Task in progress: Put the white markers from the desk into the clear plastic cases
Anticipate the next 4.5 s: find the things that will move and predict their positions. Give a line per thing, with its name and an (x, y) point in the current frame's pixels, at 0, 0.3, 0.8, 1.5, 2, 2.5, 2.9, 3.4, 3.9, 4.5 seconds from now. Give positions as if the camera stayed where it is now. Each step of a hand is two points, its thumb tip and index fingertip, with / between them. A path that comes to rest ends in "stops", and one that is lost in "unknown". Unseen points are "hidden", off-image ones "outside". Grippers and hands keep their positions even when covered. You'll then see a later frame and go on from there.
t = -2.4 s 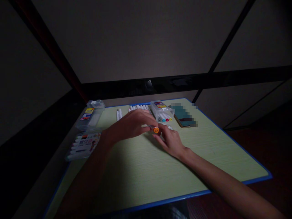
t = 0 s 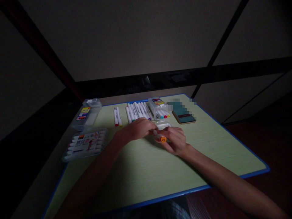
white marker with orange ends: (159, 136) (159, 136) (162, 129) (164, 129) (165, 128) (164, 126) (163, 125) (162, 130) stops
left hand: (154, 133)/(156, 134) (155, 133)/(157, 134) (156, 136)/(152, 137) (167, 139)/(164, 140) (169, 132)/(171, 134) (167, 127)/(173, 131) (167, 133)/(173, 132) (161, 137)/(175, 142) (163, 139)/(161, 146) (164, 140)/(165, 146)
right hand: (158, 140)/(156, 135) (158, 140)/(155, 135) (163, 131)/(160, 130) (171, 111)/(166, 117) (170, 112)/(165, 118) (165, 116)/(165, 124) (165, 118)/(164, 124) (167, 120)/(157, 124) (167, 121)/(159, 125) (166, 122)/(161, 127)

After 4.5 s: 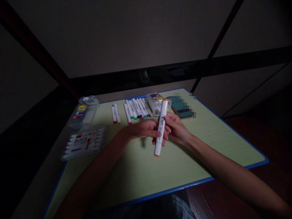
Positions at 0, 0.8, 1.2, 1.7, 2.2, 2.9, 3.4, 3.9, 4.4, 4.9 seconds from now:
white marker with orange ends: (161, 127) (165, 124) (163, 124) (160, 130) (159, 125) (159, 122) (159, 123) (163, 120) (160, 115) (159, 113)
left hand: (163, 136)/(164, 142) (167, 119)/(172, 118) (165, 126)/(167, 125) (165, 130)/(163, 130) (165, 120)/(163, 123) (159, 118)/(163, 119) (160, 118)/(159, 119) (161, 119)/(160, 119) (161, 122)/(161, 121) (160, 122)/(159, 121)
right hand: (165, 117)/(159, 122) (164, 111)/(163, 122) (168, 119)/(166, 110) (162, 148)/(155, 147) (155, 140)/(152, 135) (157, 134)/(154, 130) (159, 133)/(157, 129) (163, 125)/(160, 120) (162, 120)/(159, 116) (160, 119)/(159, 116)

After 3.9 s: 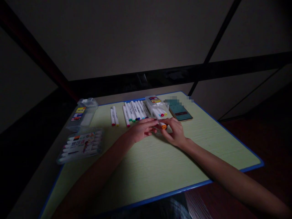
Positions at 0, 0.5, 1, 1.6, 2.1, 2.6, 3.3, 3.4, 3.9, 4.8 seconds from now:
white marker with orange ends: (160, 123) (158, 118) (157, 116) (155, 114) (155, 111) stops
left hand: (158, 122)/(158, 122) (159, 125)/(159, 124) (158, 125)/(157, 124) (157, 125)/(157, 123) (157, 124)/(157, 123) (157, 124)/(157, 123) (157, 124)/(156, 123) (157, 124)/(156, 123) (156, 124)/(156, 123) (140, 110)/(140, 109)
right hand: (161, 128)/(158, 123) (160, 123)/(157, 118) (158, 121)/(157, 119) (157, 120)/(155, 115) (159, 117)/(159, 114) (156, 114)/(157, 114) (157, 115)/(154, 111) (157, 116)/(154, 111) (156, 115)/(156, 111) (150, 158)/(152, 158)

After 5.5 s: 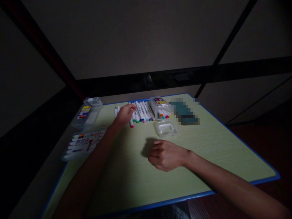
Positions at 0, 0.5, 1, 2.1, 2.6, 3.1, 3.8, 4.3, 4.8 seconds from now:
white marker with bright green ends: (136, 115) (136, 115) (136, 115) (136, 115) (136, 115) (132, 115) (132, 115) (132, 114) (130, 110)
left hand: (133, 110)/(137, 110) (140, 118)/(144, 113) (139, 119)/(143, 114) (134, 113)/(137, 110) (130, 116)/(134, 116) (131, 121)/(136, 120) (132, 120)/(136, 122) (131, 119)/(136, 120) (132, 113)/(136, 113)
right hand: (152, 163)/(154, 163) (151, 161)/(154, 161) (150, 160)/(153, 160) (150, 159)/(153, 159) (150, 158)/(153, 158) (149, 156)/(151, 157) stops

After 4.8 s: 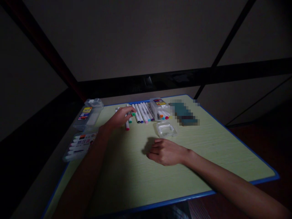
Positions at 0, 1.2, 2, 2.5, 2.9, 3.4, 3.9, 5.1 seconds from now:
white marker with bright green ends: (130, 111) (144, 117) (157, 130) (158, 140) (158, 138) (159, 140) (160, 138) (158, 137)
left hand: (132, 115)/(136, 114) (148, 119)/(151, 119) (159, 134)/(167, 134) (160, 152)/(169, 146) (164, 148)/(164, 144) (165, 149)/(163, 147) (164, 148)/(163, 145) (163, 142)/(158, 143)
right hand: (150, 157)/(151, 157) (150, 151)/(153, 152) (155, 134)/(155, 128) (153, 142)/(154, 143) (153, 140)/(160, 142) (153, 140)/(160, 143) (152, 144)/(158, 141) (156, 145)/(156, 141)

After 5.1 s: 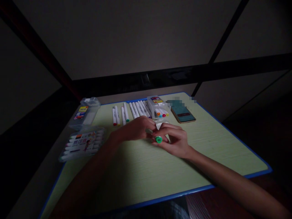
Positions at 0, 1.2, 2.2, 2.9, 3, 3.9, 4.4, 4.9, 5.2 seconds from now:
white marker with bright green ends: (155, 135) (161, 137) (173, 119) (164, 113) (164, 114) (162, 114) (160, 112) stops
left hand: (159, 140)/(155, 141) (163, 138)/(158, 140) (157, 133)/(158, 131) (156, 132)/(158, 130) (156, 132)/(158, 130) (154, 132)/(156, 131) stops
right hand: (152, 143)/(152, 139) (161, 142)/(154, 137) (174, 123)/(172, 117) (167, 119)/(163, 114) (166, 119)/(163, 114) (164, 117)/(161, 114) stops

